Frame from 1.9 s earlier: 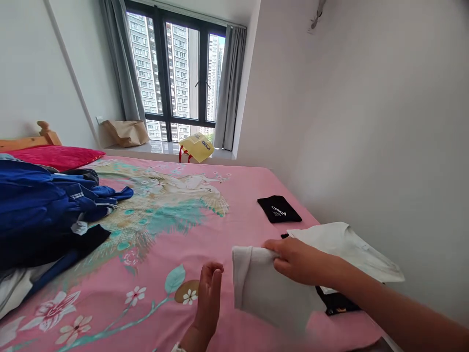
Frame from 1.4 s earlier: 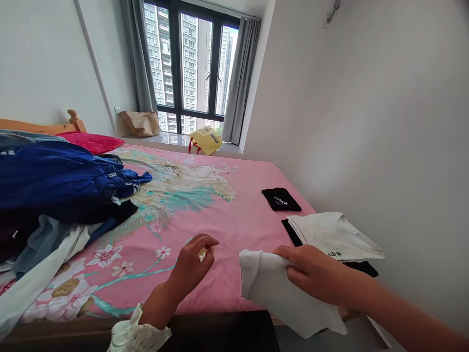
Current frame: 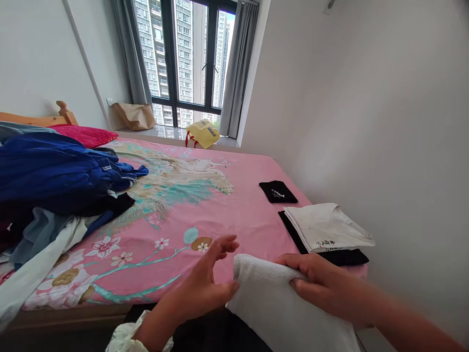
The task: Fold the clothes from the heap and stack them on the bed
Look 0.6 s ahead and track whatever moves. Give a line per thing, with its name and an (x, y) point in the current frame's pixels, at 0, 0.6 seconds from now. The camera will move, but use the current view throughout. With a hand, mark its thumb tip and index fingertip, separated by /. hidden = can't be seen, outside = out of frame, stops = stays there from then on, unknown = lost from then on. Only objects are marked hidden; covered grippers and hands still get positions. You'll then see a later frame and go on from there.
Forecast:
left hand: (226, 272)/(231, 243) (221, 269)/(226, 256)
right hand: (300, 286)/(291, 291) (291, 292)/(282, 295)

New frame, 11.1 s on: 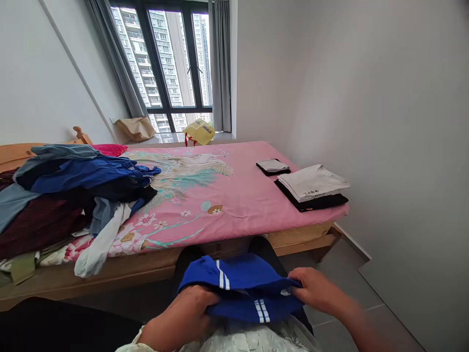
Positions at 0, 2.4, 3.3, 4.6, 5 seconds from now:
blue shorts with white stripes: (245, 288) hidden (197, 177) hidden hidden

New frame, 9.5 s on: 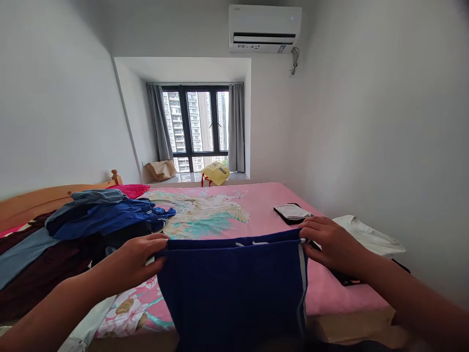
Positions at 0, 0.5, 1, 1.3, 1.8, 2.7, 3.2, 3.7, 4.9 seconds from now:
blue shorts with white stripes: (233, 291) (231, 305) (223, 295) (217, 332) (208, 345) (211, 338) outside outside outside
right hand: (305, 241)/(300, 242) (305, 242)/(303, 241) (294, 221)/(292, 224) (307, 249)/(299, 256) (303, 275)/(309, 279) (291, 258)/(295, 256) unknown

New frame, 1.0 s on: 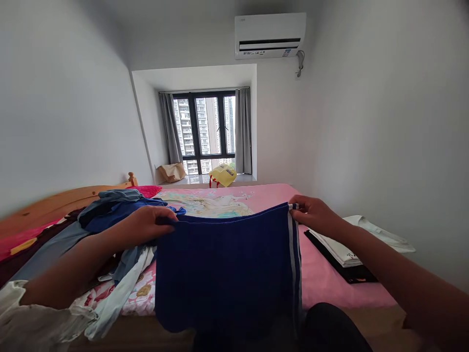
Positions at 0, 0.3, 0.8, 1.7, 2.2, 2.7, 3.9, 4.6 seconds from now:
blue shorts with white stripes: (229, 269) (224, 294) (217, 300) (219, 297) (223, 330) outside (212, 347) (205, 348)
left hand: (170, 231)/(177, 226) (160, 261)/(162, 267) (146, 272)/(142, 278) (153, 254)/(160, 251) unknown
right hand: (291, 212)/(290, 214) (303, 235)/(296, 242) (297, 255)/(302, 259) (287, 242)/(292, 241) unknown

